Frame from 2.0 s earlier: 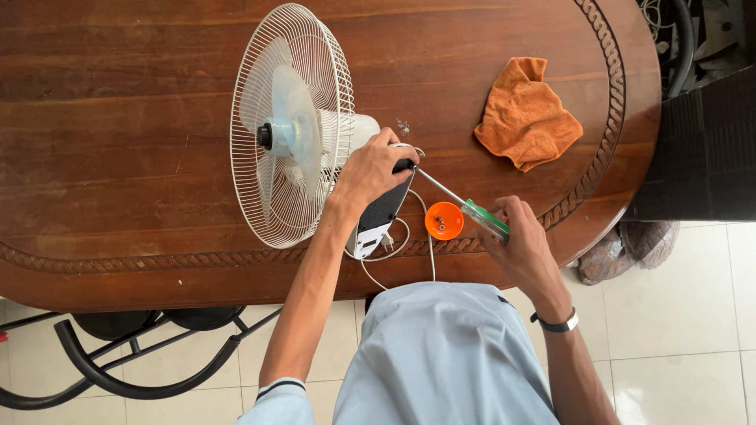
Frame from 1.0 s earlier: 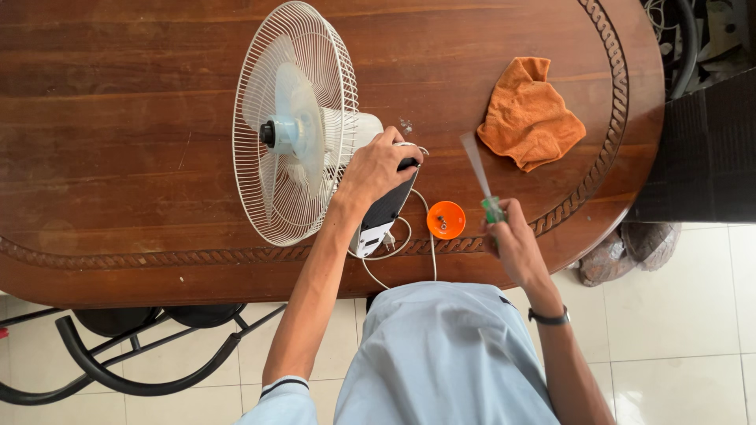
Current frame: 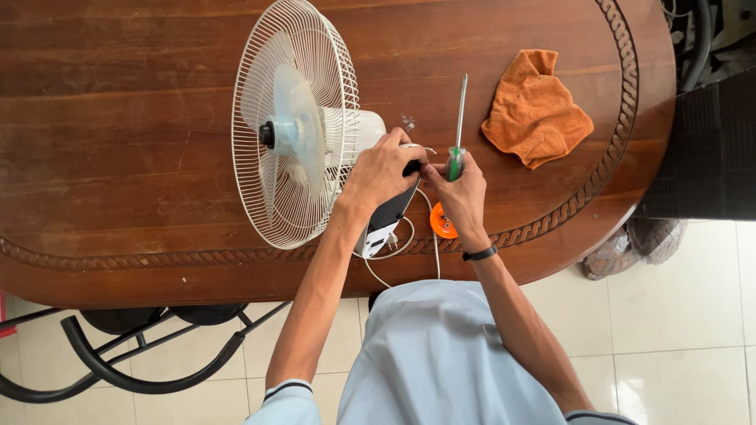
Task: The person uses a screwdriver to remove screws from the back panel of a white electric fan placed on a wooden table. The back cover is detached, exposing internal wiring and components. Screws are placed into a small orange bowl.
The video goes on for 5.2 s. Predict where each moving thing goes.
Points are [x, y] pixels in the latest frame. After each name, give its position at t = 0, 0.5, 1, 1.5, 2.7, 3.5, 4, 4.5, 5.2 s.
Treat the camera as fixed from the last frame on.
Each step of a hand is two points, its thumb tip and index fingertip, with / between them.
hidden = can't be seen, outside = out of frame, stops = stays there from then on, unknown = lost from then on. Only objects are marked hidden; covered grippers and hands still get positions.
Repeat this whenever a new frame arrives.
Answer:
green-handled screwdriver: [458, 137] [464, 133] [462, 142] [467, 143] [474, 134] [478, 137] [481, 141] [488, 175] [466, 163]
small screw with black rubber foot: [422, 169] [424, 165] [423, 163] [424, 163] [423, 160] [423, 160] [427, 164] [455, 201] hidden
left hand: [419, 173]/[422, 162] [420, 171]/[426, 157] [417, 171]/[427, 151] [417, 169]/[429, 152] [416, 167]/[427, 150] [417, 166]/[429, 140] [418, 166]/[426, 139] [417, 158]/[405, 140] [420, 146]/[409, 135]
right hand: [429, 164]/[444, 163] [430, 165]/[445, 161] [426, 168]/[442, 165] [428, 167]/[445, 165] [428, 162]/[447, 160] [430, 161]/[451, 165] [432, 163]/[453, 166] [457, 201]/[475, 198] [430, 190]/[450, 192]

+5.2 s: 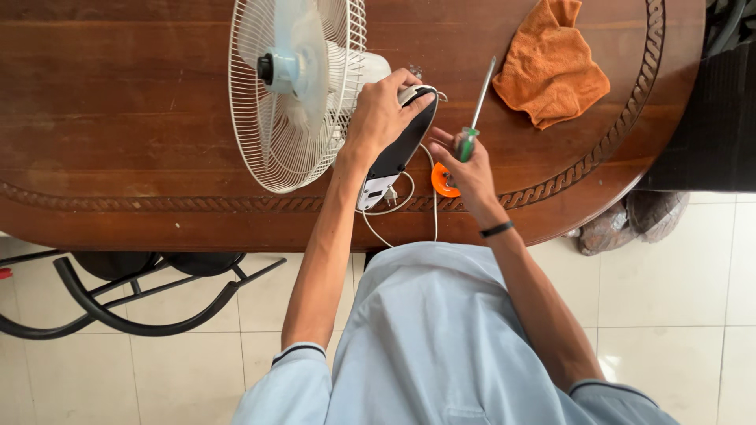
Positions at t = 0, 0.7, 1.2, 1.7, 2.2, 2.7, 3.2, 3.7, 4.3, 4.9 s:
green-handled screwdriver: [476, 118] [468, 99] [481, 79] [481, 80] [486, 85] [448, 167] [432, 186] [431, 183] [411, 164] [415, 161]
small screw with black rubber foot: hidden hidden hidden hidden hidden [371, 136] [364, 137] [362, 139] [354, 140] [351, 142]
left hand: [429, 96]/[417, 85] [374, 102]/[369, 71] [369, 169]/[344, 130] [374, 154]/[362, 120] [374, 157]/[367, 118] [372, 144]/[374, 128] [375, 144]/[376, 126] stops
right hand: [437, 148]/[457, 150] [408, 125]/[437, 134] [422, 99]/[449, 119] [424, 102]/[448, 123] [427, 103]/[450, 125] [451, 189]/[452, 183] [447, 207]/[458, 189] [446, 198]/[458, 186] [419, 184]/[447, 165] [425, 173]/[461, 135]

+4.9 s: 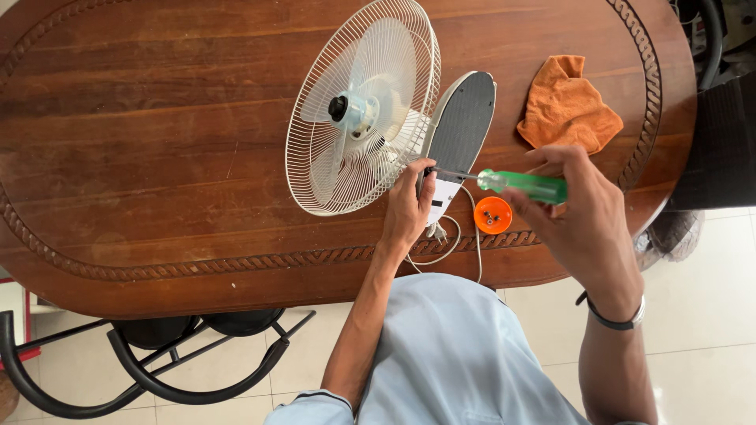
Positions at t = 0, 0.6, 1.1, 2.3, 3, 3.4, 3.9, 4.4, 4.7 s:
green-handled screwdriver: [494, 181] [494, 179] [495, 178] [503, 171] [503, 173] [506, 177] stops
right hand: [504, 190]/[536, 156] [515, 184]/[533, 160] [508, 190]/[534, 158] [525, 175]/[542, 147] [520, 175]/[544, 134] [526, 186]/[544, 145] [529, 182]/[545, 136] [537, 182]/[550, 141] [540, 186]/[560, 138]

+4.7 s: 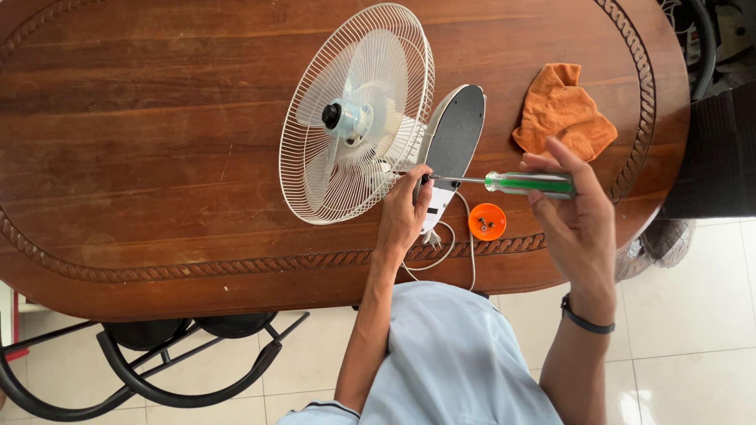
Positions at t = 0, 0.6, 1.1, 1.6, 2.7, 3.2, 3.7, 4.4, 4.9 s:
green-handled screwdriver: [501, 182] [499, 182] [501, 180] [550, 191] [485, 205] [513, 199] [507, 204] [523, 191] [516, 198]
small screw with black rubber foot: [425, 178] [425, 175] [424, 176] [425, 177] [433, 175] [487, 190] hidden hidden hidden
left hand: [433, 183]/[428, 169] [432, 180]/[428, 166] [432, 181]/[430, 167] [435, 181]/[432, 168] [437, 184]/[430, 155] [421, 173]/[430, 152] [416, 171]/[424, 156] [433, 179]/[419, 160] [435, 175]/[422, 157]
right hand: [530, 192]/[550, 145] [527, 182]/[539, 154] [528, 185]/[552, 149] [579, 178]/[593, 155] [438, 184]/[442, 171] [489, 192]/[495, 187] [492, 198]/[495, 192] [562, 189]/[584, 190] [550, 201]/[572, 206]

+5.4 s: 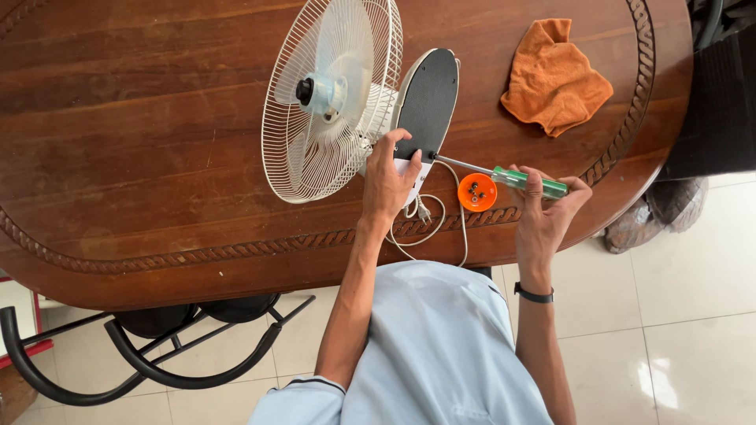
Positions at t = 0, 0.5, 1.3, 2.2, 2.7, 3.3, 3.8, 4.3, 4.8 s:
green-handled screwdriver: [502, 175] [491, 176] [495, 171] [497, 171] [491, 175] stops
left hand: [422, 152]/[408, 134] [415, 143]/[405, 134] [411, 140]/[403, 131] [408, 138]/[401, 109] [403, 138]/[398, 109] [399, 137]/[393, 109] [397, 139]/[390, 111] [399, 137]/[394, 109] [401, 136]/[396, 109]
right hand: [536, 173]/[556, 180] [514, 185]/[523, 182] [506, 184]/[519, 156] [518, 186]/[533, 152] [512, 188]/[529, 150] [505, 190]/[520, 151] [504, 183]/[524, 145] [501, 187]/[518, 149] [500, 193]/[514, 154]

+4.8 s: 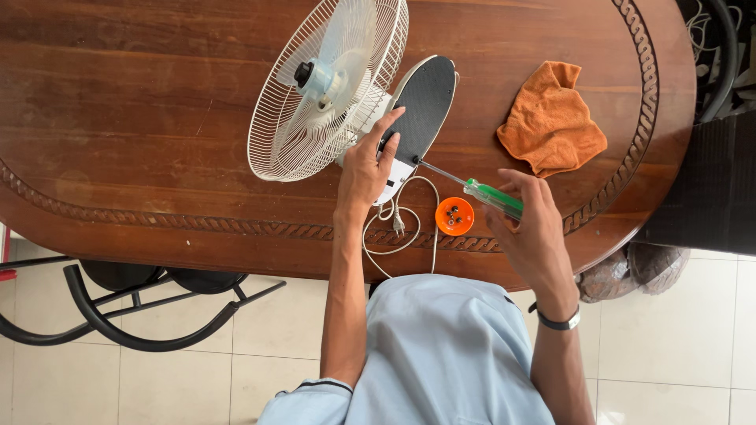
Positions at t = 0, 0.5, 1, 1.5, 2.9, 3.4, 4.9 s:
green-handled screwdriver: [474, 188] [472, 191] [473, 193] [470, 198] [440, 136] [446, 131] [438, 144]
right hand: [486, 209]/[505, 171] [481, 210]/[500, 175] [472, 213]/[500, 183] [476, 219]/[488, 196] [411, 162]/[428, 155] [411, 162]/[431, 153] [415, 173]/[428, 160]

